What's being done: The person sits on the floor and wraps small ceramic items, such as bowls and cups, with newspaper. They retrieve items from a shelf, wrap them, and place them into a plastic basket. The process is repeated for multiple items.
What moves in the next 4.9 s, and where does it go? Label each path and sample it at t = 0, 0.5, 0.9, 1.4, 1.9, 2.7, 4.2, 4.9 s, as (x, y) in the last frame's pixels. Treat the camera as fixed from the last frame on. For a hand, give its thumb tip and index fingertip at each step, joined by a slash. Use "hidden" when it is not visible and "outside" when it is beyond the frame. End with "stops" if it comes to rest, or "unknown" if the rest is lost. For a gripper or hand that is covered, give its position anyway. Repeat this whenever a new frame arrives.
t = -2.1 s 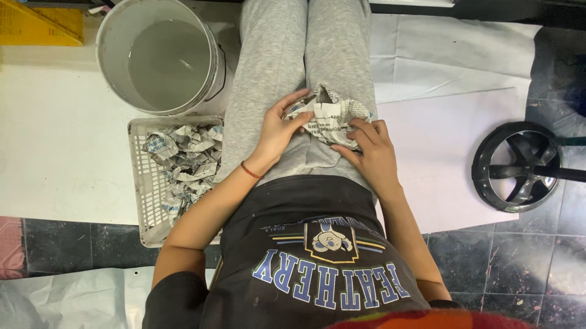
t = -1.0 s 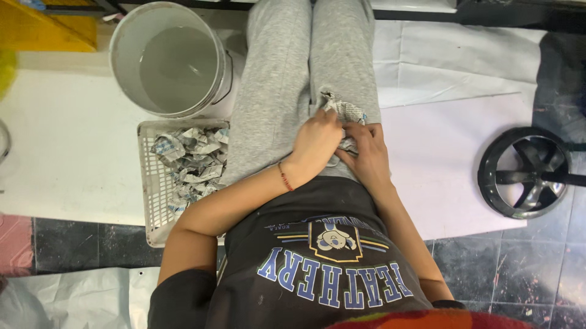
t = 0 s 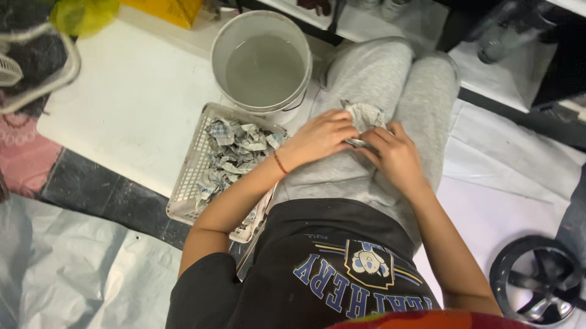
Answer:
newspaper-wrapped small item: (363, 123) (290, 13) outside outside outside outside hidden hidden
dark red cloth: (316, 6) (316, 6) outside (278, 26) (184, 49) (208, 65) stops
left hand: (351, 149)/(357, 135) (294, 47)/(292, 32) outside (257, 32)/(260, 23) (224, 66)/(208, 42) outside (275, 136)/(269, 121) (226, 175)/(221, 171)
right hand: (360, 152)/(364, 138) (303, 41)/(316, 33) (299, 14)/(314, 10) (304, 13)/(315, 8) (299, 25)/(309, 16) outside (280, 137)/(267, 121) (263, 171)/(256, 159)

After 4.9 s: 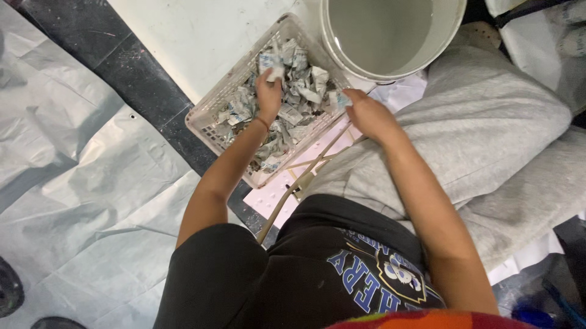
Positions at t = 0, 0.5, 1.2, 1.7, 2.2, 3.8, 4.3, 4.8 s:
newspaper piece with teal patch: hidden (295, 83) (297, 89) (430, 133) (506, 148) outside outside outside
left hand: (278, 80)/(271, 71) (281, 115)/(295, 97) (285, 89)/(284, 91) (422, 149)/(412, 92) (464, 108)/(472, 106) outside outside outside
right hand: (348, 110)/(346, 92) (349, 115)/(346, 104) (338, 117)/(342, 93) (423, 136)/(453, 113) (528, 177)/(571, 164) outside unknown

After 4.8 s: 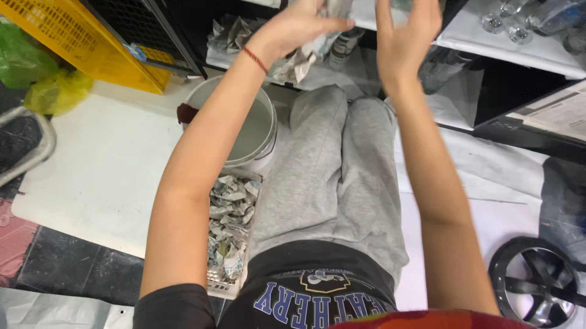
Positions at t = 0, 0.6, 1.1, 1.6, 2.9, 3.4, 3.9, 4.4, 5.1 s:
newspaper piece with teal patch: (309, 46) (360, 164) (313, 187) (313, 191) (336, 183) (338, 188) (335, 185) (335, 185) (348, 191)
small white dish with dark rim: hidden (403, 180) (327, 185) (332, 192) (339, 196) (336, 193) hidden hidden hidden
left hand: (346, 21)/(348, 7) (327, 144)/(355, 144) (282, 172)/(293, 169) (285, 185)/(289, 178) (337, 216)/(331, 188) (333, 215)/(330, 191) (334, 223)/(327, 194) (328, 224)/(334, 201) (327, 223)/(338, 204)

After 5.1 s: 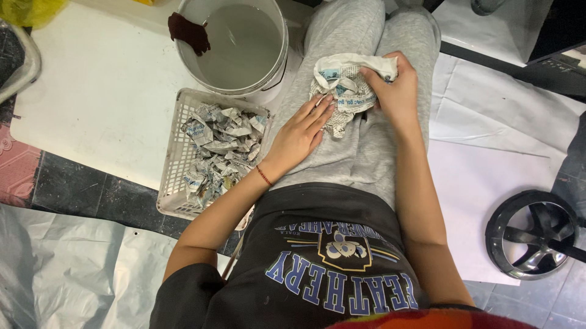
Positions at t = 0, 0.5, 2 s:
newspaper piece with teal patch: (344, 90) (335, 88) (331, 93)
left hand: (322, 131)/(333, 106) (325, 132)/(326, 110) (326, 129)/(334, 119)
right hand: (362, 70)/(375, 69) (331, 112)/(331, 100) (343, 130)/(341, 119)

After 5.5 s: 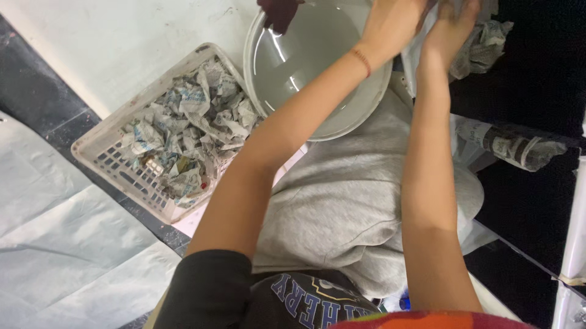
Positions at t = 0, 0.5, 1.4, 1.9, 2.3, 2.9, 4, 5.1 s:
newspaper sheet with red headline: (197, 96) (197, 96) (197, 96) (184, 84) (196, 102) (207, 133) (415, 224) (410, 148)
right hand: (446, 0)/outside (243, 136)/(228, 113) (234, 155)/(230, 143) (240, 155)/(237, 144) (228, 152)/(223, 132) (214, 148)/(231, 159) (432, 250)/(427, 251) (435, 186)/(430, 192)

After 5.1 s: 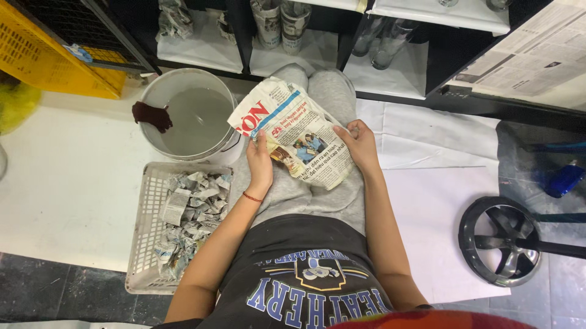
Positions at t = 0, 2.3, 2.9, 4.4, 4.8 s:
newspaper sheet with red headline: (293, 133) (342, 73) (312, 148) (332, 124) (326, 121)
small white dish with blue rim: hidden hidden (346, 122) (357, 99) (334, 137)
left hand: (261, 133)/(266, 127) (329, 51)/(338, 52) (316, 141)/(316, 118) (350, 190)/(343, 160) (338, 195)/(354, 175)

